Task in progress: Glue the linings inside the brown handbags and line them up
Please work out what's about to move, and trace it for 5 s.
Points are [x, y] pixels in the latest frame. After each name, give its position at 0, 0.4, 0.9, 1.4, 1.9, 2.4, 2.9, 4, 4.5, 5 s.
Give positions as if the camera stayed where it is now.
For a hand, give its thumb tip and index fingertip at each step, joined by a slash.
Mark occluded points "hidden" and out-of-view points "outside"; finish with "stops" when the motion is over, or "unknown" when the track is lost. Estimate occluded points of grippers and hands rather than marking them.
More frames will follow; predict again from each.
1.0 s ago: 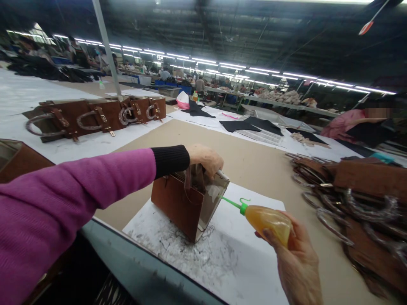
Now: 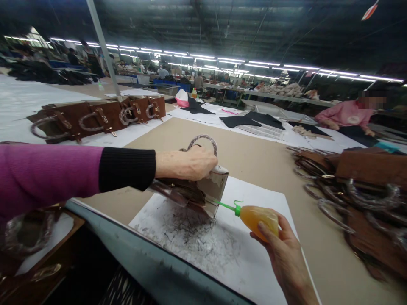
brown leather handbag: [191, 184] [188, 195] [187, 198] [182, 212] [182, 214] [181, 213] [181, 214] [180, 214] [181, 213] [184, 207]
amber glue bottle with green nozzle: [258, 220] [250, 217] [247, 215] [249, 223] [249, 228] [247, 241] [248, 257] [249, 264] [250, 273] [247, 236]
left hand: [208, 176]/[207, 171] [207, 186]/[204, 181] [200, 189]/[202, 187] [194, 199]/[199, 197] [196, 201]/[200, 197] [194, 203]/[198, 199] [194, 204]/[198, 198] [194, 206]/[198, 198] [195, 203]/[198, 198] [195, 194]/[201, 191]
right hand: [260, 220]/[263, 211] [250, 217]/[257, 210] [247, 215]/[252, 208] [250, 221]/[252, 214] [250, 225]/[251, 218] [249, 239]/[247, 229] [251, 253]/[246, 242] [252, 255]/[245, 251] [251, 261]/[246, 257] [246, 234]/[253, 225]

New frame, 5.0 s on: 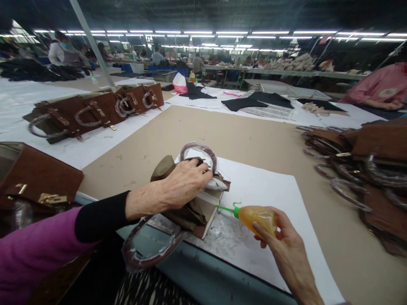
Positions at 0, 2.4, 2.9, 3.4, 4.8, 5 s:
brown leather handbag: [188, 197] [203, 181] [203, 181] [224, 201] [230, 201] [230, 199]
amber glue bottle with green nozzle: [256, 220] hidden hidden [396, 204] [299, 170] [303, 170]
left hand: [199, 183]/[206, 179] [213, 217]/[208, 221] [230, 182]/[223, 172] [211, 193]/[211, 196] [217, 171]/[212, 171] [215, 164]/[214, 167]

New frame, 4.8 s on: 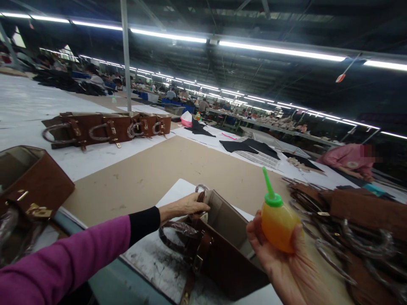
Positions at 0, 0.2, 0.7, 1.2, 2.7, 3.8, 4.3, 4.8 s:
brown leather handbag: [219, 246] [220, 244] [183, 228] [184, 236] [184, 234] [184, 237] [185, 234] [195, 196]
amber glue bottle with green nozzle: [279, 223] [281, 223] [311, 256] [281, 242] [276, 240] [255, 276] [245, 292] [254, 260]
left hand: [210, 210]/[206, 210] [210, 203]/[209, 205] [210, 198]/[211, 197] [211, 209]/[212, 207] [212, 210]/[215, 208] [212, 210]/[214, 210] [210, 210]/[211, 211] [208, 193]/[210, 193]
right hand: [296, 219]/[275, 211] [300, 222]/[287, 212] [311, 258]/[314, 242] [282, 248]/[292, 232] [277, 245]/[284, 230] [256, 281]/[262, 262] [247, 297]/[251, 277] [258, 258]/[256, 248]

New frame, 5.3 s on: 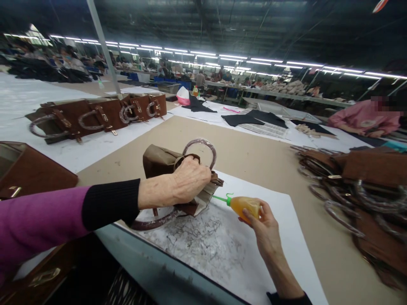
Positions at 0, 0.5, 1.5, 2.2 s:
brown leather handbag: [182, 182] [178, 186] [174, 196] [174, 196]
amber glue bottle with green nozzle: [245, 208] [239, 207] [238, 218] [236, 229]
left hand: [195, 185]/[201, 180] [191, 191]/[197, 188] [188, 196]/[193, 192] [189, 197]/[195, 191]
right hand: [245, 208]/[251, 201] [239, 207]/[245, 200] [239, 215]/[241, 210] [237, 227]/[237, 219]

